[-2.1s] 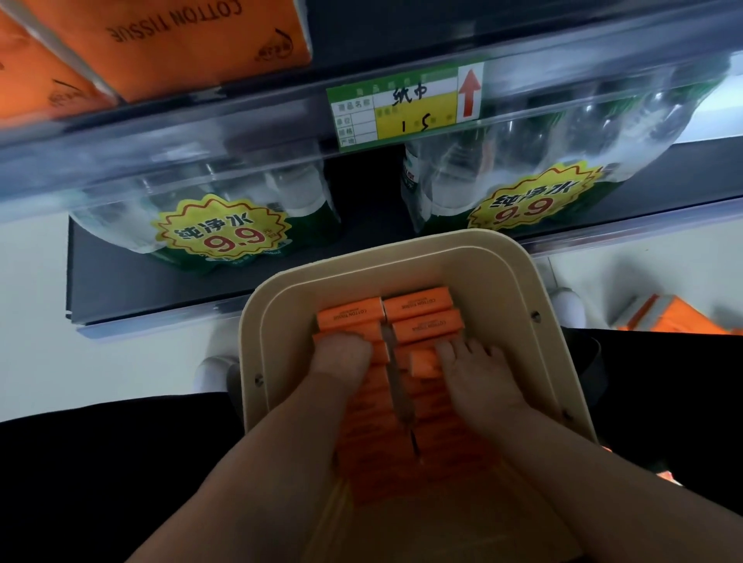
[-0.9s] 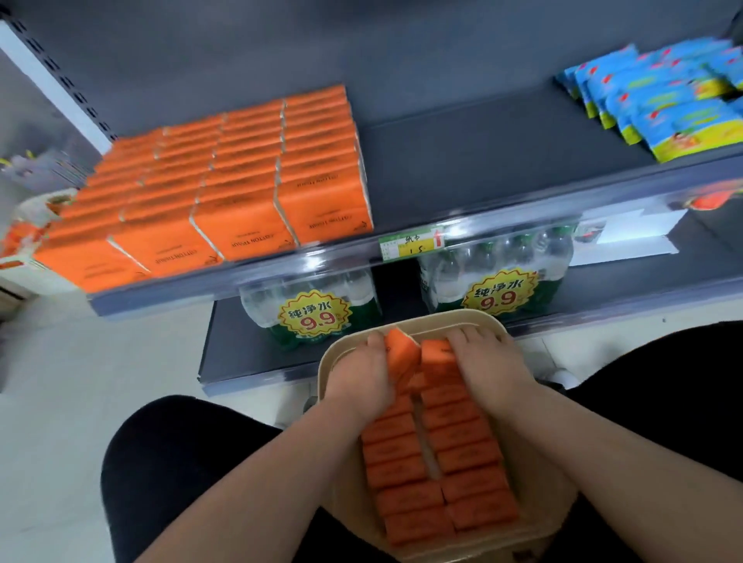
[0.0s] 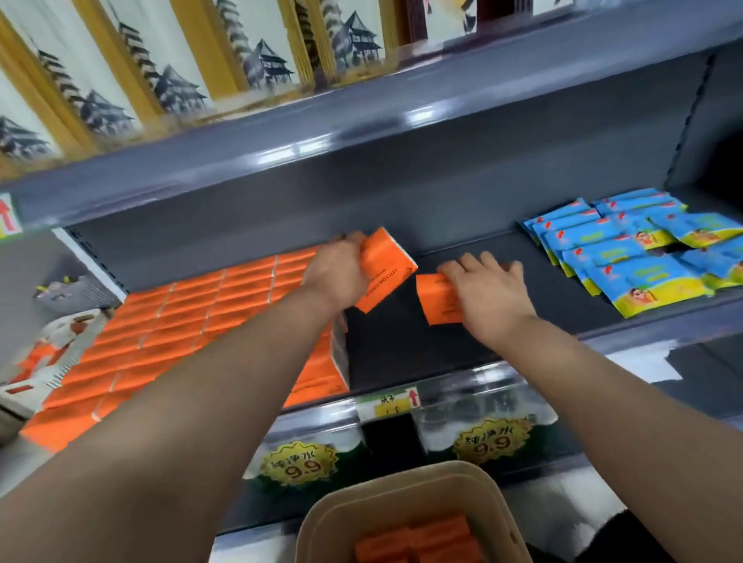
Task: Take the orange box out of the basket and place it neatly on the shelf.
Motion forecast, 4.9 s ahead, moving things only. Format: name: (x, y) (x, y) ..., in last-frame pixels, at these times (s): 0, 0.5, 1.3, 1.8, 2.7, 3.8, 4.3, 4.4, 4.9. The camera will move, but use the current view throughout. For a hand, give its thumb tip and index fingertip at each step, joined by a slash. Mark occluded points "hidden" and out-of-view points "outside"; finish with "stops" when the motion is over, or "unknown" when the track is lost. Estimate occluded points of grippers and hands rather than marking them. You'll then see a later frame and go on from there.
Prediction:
orange tissue pack: (380, 269) (375, 249) (356, 238) stops
orange tissue pack: (447, 298) (422, 289) (365, 275) (368, 270) (366, 251) stops
orange tissue pack: outside outside outside outside outside outside (440, 560) (437, 561) outside
left hand: (361, 271)/(363, 242) (359, 244)/(372, 225) (301, 237)/(311, 230) (299, 239)/(312, 231) outside outside outside outside outside
right hand: (472, 296)/(442, 260) (442, 275)/(413, 238) (359, 265)/(346, 241) (372, 267)/(349, 231) outside/(441, 551) outside outside/(445, 534) outside/(437, 521) outside/(444, 538)

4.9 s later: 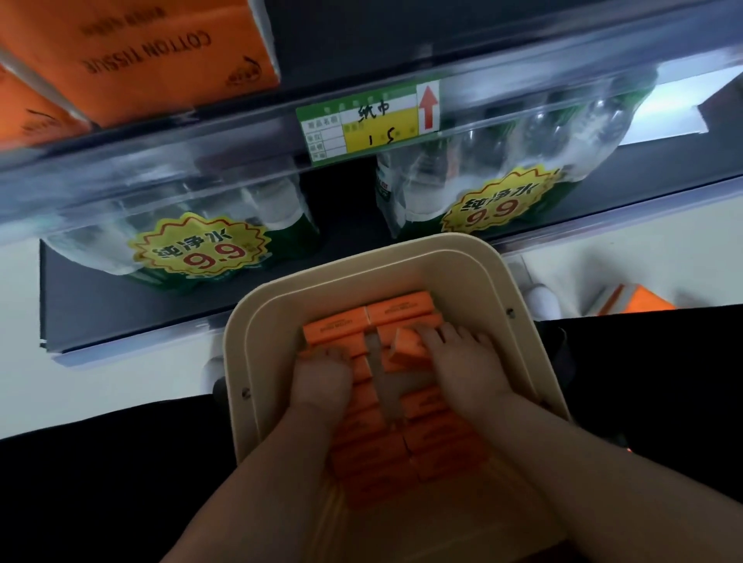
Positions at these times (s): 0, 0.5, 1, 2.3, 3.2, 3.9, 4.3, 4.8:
orange tissue pack: (346, 371) (353, 379) (450, 235) outside outside stops
orange tissue pack: (420, 347) (419, 311) (554, 57) outside outside outside stops
left hand: (342, 361)/(346, 351) (333, 363)/(305, 354) (369, 195)/(344, 82) outside outside outside (338, 377)/(335, 357) (334, 368)/(331, 354)
right hand: (439, 349)/(415, 317) (457, 337)/(437, 287) outside outside outside (468, 138)/(441, 50) (435, 345)/(423, 329) (417, 353)/(403, 337)

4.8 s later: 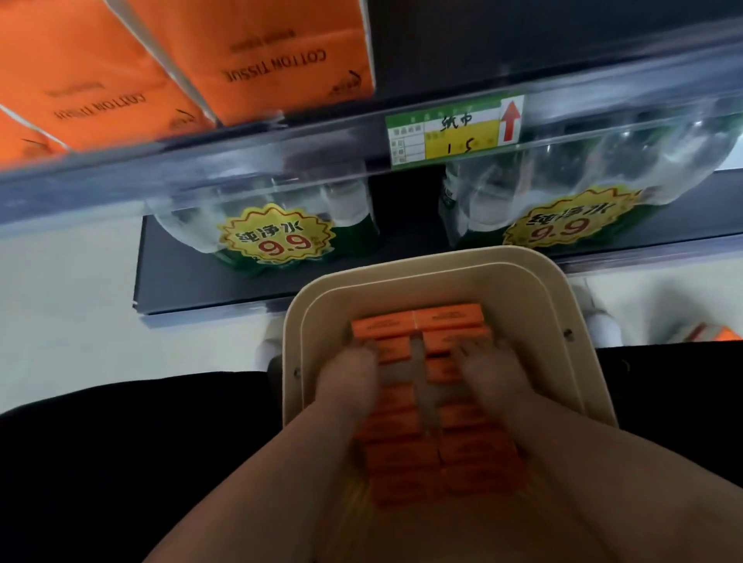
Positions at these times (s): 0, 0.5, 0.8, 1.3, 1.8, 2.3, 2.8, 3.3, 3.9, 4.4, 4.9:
orange tissue pack: (382, 351) (383, 349) (384, 349) (394, 339) (454, 239) outside outside outside stops
orange tissue pack: (454, 369) (455, 345) (455, 334) (455, 324) (563, 146) outside outside outside outside outside outside
left hand: (379, 365)/(377, 351) (379, 357)/(380, 342) (392, 355)/(382, 336) (394, 357)/(382, 326) (427, 282)/(412, 231) outside outside outside outside (405, 242)/(440, 194) (387, 363)/(387, 340)
right hand: (462, 363)/(449, 345) (481, 383)/(472, 349) (478, 342)/(457, 308) (482, 330)/(461, 289) (720, 223)/(733, 89) outside outside outside outside (538, 279)/(501, 215) (488, 342)/(467, 323)

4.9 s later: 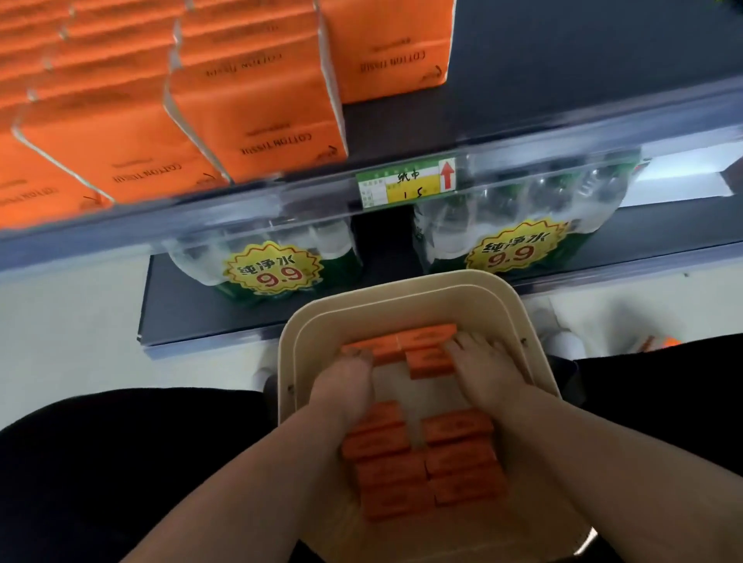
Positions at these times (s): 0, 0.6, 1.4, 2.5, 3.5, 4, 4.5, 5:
orange tissue pack: (375, 417) (375, 414) (378, 371) (464, 21) (397, 0) stops
orange tissue pack: (433, 361) (437, 365) (435, 353) (620, 33) (387, 99) (395, 87) (409, 87) (409, 87)
left hand: (372, 378)/(371, 358) (372, 402)/(367, 396) (371, 372)/(365, 346) outside outside outside (385, 324)/(403, 295) (368, 366)/(367, 349)
right hand: (459, 355)/(442, 339) (446, 358)/(440, 347) (444, 355)/(438, 337) (732, 21)/outside (433, 96)/outside (439, 92)/outside (514, 335)/(482, 297) (448, 352)/(437, 333)

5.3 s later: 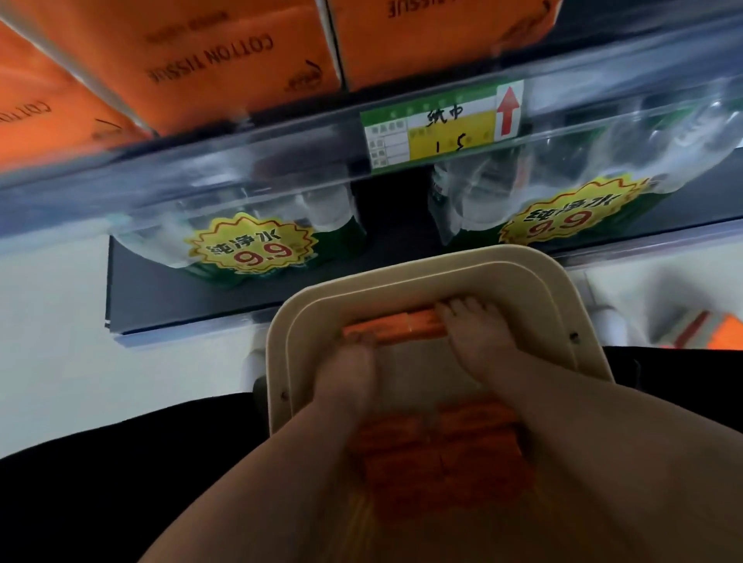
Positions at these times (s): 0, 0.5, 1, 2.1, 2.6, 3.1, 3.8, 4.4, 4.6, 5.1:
orange tissue pack: (375, 330) (388, 331) (398, 331) hidden outside outside stops
orange tissue pack: (437, 322) (459, 360) (470, 326) outside outside outside outside outside stops
left hand: (375, 357)/(374, 339) (379, 330)/(380, 320) (392, 357)/(382, 328) unknown
right hand: (452, 323)/(437, 296) (465, 354)/(459, 331) (490, 341)/(471, 306) unknown

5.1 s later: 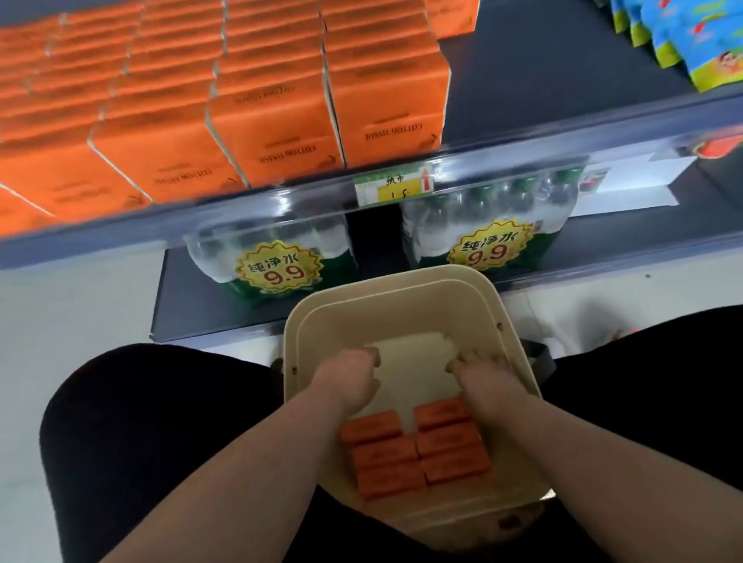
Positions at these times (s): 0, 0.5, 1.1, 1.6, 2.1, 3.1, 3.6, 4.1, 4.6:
orange tissue pack: (370, 427) (372, 417) (377, 418) (379, 373) (406, 273) outside outside outside outside
orange tissue pack: (442, 412) (437, 411) (429, 382) (427, 364) (472, 262) (582, 23) (518, 23) (444, 23) (465, 25)
left hand: (378, 377)/(376, 357) (370, 408)/(367, 401) (370, 409)/(371, 408) (377, 381)/(368, 368) (396, 281)/(385, 258) outside outside outside outside
right hand: (459, 384)/(445, 364) (442, 404)/(429, 393) (439, 381)/(427, 364) (437, 363)/(424, 344) (477, 267)/(475, 228) (618, 29)/outside (549, 16)/outside (468, 18)/outside (515, 30)/outside

